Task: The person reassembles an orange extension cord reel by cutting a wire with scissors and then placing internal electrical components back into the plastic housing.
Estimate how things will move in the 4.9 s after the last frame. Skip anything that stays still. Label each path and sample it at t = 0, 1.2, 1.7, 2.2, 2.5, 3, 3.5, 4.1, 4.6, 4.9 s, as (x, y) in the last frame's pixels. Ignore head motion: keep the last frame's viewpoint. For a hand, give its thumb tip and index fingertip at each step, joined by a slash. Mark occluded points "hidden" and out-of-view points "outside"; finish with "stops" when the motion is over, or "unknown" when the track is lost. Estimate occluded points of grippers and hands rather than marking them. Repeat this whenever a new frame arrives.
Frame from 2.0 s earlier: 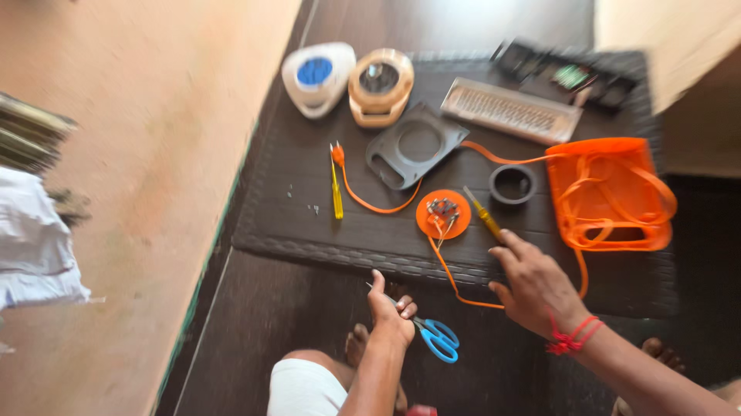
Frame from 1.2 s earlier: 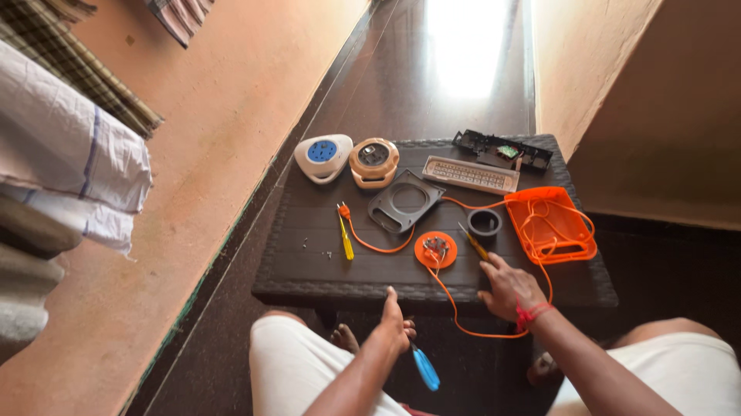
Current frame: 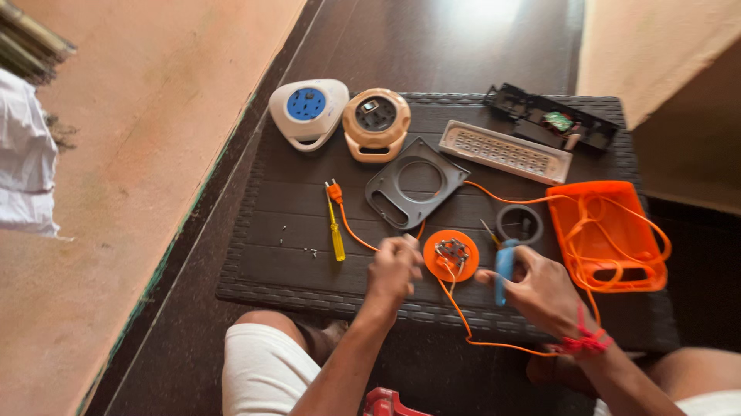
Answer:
blue-handled scissors: (504, 268) (458, 286) (447, 278) (454, 272) stops
orange power cord: (486, 344) (455, 349) (457, 351) (457, 350) (454, 346) (451, 349) stops
left hand: (412, 239)/(415, 244) (428, 271)/(408, 238) (426, 264)/(377, 237) (432, 264)/(402, 239) (437, 265)/(441, 261) (435, 268)/(436, 264) (433, 269)/(435, 264) (432, 265)/(435, 259) stops
right hand: (483, 276)/(505, 277) (512, 259)/(493, 330) (493, 256)/(488, 307) (482, 266)/(492, 302) (475, 270)/(484, 311) (494, 253)/(480, 311) (497, 252)/(487, 305) (485, 259)/(488, 310) (489, 256)/(481, 310) (493, 256)/(492, 309)

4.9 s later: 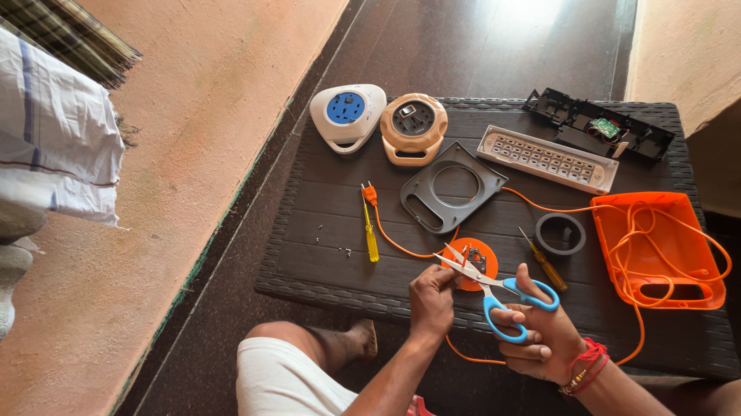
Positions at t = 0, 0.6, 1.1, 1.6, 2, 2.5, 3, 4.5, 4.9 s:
blue-handled scissors: (490, 282) (516, 278) (530, 262) stops
orange power cord: (477, 361) (485, 364) (495, 371) (502, 378) (502, 384) (501, 379) (468, 352) stops
left hand: (462, 278)/(464, 266) (459, 271)/(462, 266) (451, 269)/(444, 267) (458, 285)/(456, 278) (441, 288)/(428, 263) (459, 290)/(454, 285) (459, 293)/(451, 269) (394, 288)/(387, 278) (386, 321)/(381, 309)
right hand: (529, 267)/(528, 323) (515, 279)/(530, 323) (530, 290)/(562, 283) (496, 306)/(502, 278) (516, 284)/(519, 265) (495, 304)/(495, 269) (501, 306)/(493, 272) (392, 292)/(388, 262) (382, 267)/(383, 243)

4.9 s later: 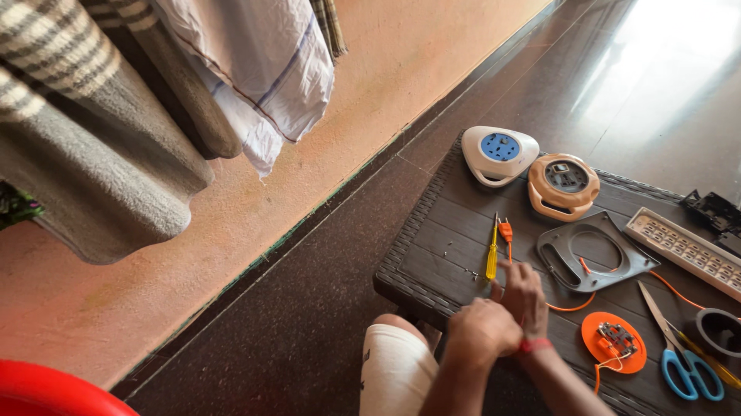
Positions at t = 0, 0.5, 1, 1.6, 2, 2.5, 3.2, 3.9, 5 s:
blue-handled scissors: (675, 343) (675, 343) (675, 343) (675, 343) (675, 343) (675, 343) (681, 339) (632, 333) (423, 255)
amber-handled screwdriver: (706, 357) (706, 357) (706, 357) (706, 357) (706, 357) (706, 357) (706, 357) (706, 357) (520, 317)
left hand: (506, 331)/(492, 320) (451, 282)/(423, 267) (449, 276)/(424, 258) (468, 263)/(450, 244) (607, 368)/(602, 337) outside/(647, 392) (641, 409)/(645, 387) (640, 349)/(646, 349) (417, 261)/(411, 253)
right hand: (494, 284)/(502, 261) (441, 302)/(468, 271) (429, 273)/(441, 246) (505, 301)/(505, 269) outside outside (667, 371)/(691, 380) (683, 374)/(685, 368) (529, 348)/(532, 351)

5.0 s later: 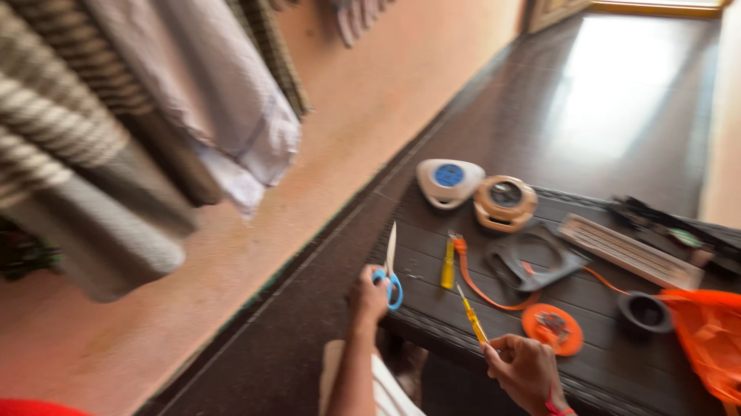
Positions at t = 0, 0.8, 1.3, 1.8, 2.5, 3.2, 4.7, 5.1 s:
blue-handled scissors: (390, 272) (396, 265) (405, 265) (418, 260) stops
amber-handled screwdriver: (472, 317) (437, 272) stops
round orange socket plate: (552, 329) (552, 329) (552, 329) (552, 329) (558, 323) (566, 332) (514, 318) (521, 322)
left hand: (388, 278)/(383, 272) (398, 283)/(392, 267) (429, 294)/(429, 273) (527, 355)/(529, 331) (549, 344)/(541, 309) (538, 323)/(533, 295) (503, 304)/(501, 300) (513, 305)/(513, 304)
right hand: (484, 344)/(489, 349) (483, 322)/(483, 316) (663, 348)/(658, 344) (672, 354)/(664, 348) (575, 351)/(578, 335) (592, 342)/(582, 343) (648, 326)/(656, 303) (619, 333)/(643, 337)

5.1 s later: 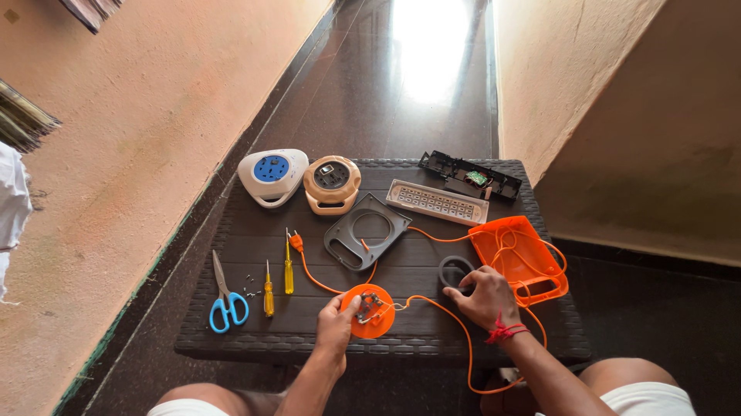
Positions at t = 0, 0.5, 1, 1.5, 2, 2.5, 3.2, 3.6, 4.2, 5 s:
round orange socket plate: (368, 311) (390, 313) (394, 317) (404, 314) (399, 294) (401, 309) (410, 314) (409, 310) stops
dark plastic ring hub: (456, 274) (428, 291) (414, 311) (426, 302) (432, 291) (427, 304) (423, 311) (421, 313) (421, 315) (419, 308)
orange power cord: (470, 358) (470, 358) (470, 358) (470, 358) (426, 374) (421, 373) (427, 375) (426, 376) (430, 374) (434, 375)
left hand: (357, 297)/(360, 294) (378, 299)/(388, 299) (386, 300)/(389, 301) (397, 300)/(407, 302) (397, 301)/(407, 305) (400, 302)/(402, 301) (404, 316)/(386, 288) (408, 333)/(384, 280) (401, 318)/(384, 277) (397, 313)/(396, 280)
right hand: (446, 290)/(464, 286) (446, 307)/(442, 306) (416, 330)/(426, 318) (417, 310)/(433, 299) (421, 303)/(442, 281) (430, 327)/(417, 274) (428, 336)/(412, 283) (427, 340)/(406, 292) (423, 343)/(407, 291) (418, 340)/(412, 277)

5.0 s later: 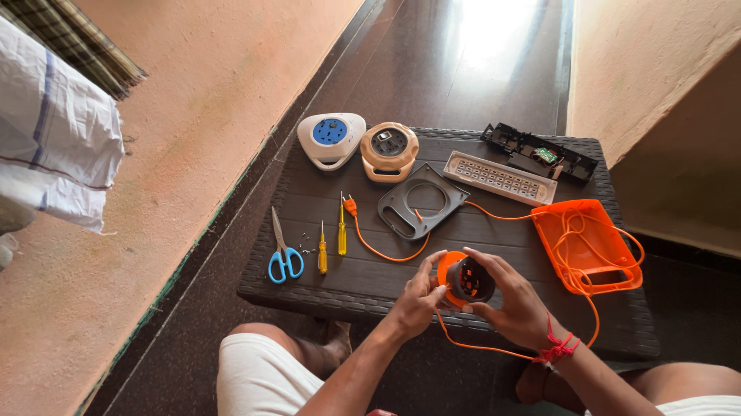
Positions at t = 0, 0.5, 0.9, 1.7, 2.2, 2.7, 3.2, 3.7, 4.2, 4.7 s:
round orange socket plate: (457, 278) (457, 282) (456, 278) (456, 281) (453, 274) (423, 258) (399, 240) (411, 247) (439, 267) (448, 274)
dark plastic ring hub: (471, 280) (470, 282) (485, 266) (476, 277) (488, 264) (513, 266) (516, 264) (507, 262) (503, 262) (483, 264)
left hand: (445, 283)/(445, 251) (449, 291)/(440, 259) (441, 293)/(437, 257) (450, 295)/(446, 255) (449, 287)/(441, 253) (421, 271)/(410, 249) (400, 253)/(389, 236) (408, 259)/(399, 239) (431, 279)/(424, 252) (440, 286)/(436, 257)
right hand: (466, 312)/(467, 248) (470, 311)/(468, 248) (482, 296)/(488, 237) (475, 304)/(479, 244) (504, 264)/(486, 250) (536, 254)/(511, 260) (535, 259)/(516, 264) (534, 262)/(512, 271) (529, 256)/(503, 261) (490, 283)/(483, 279)

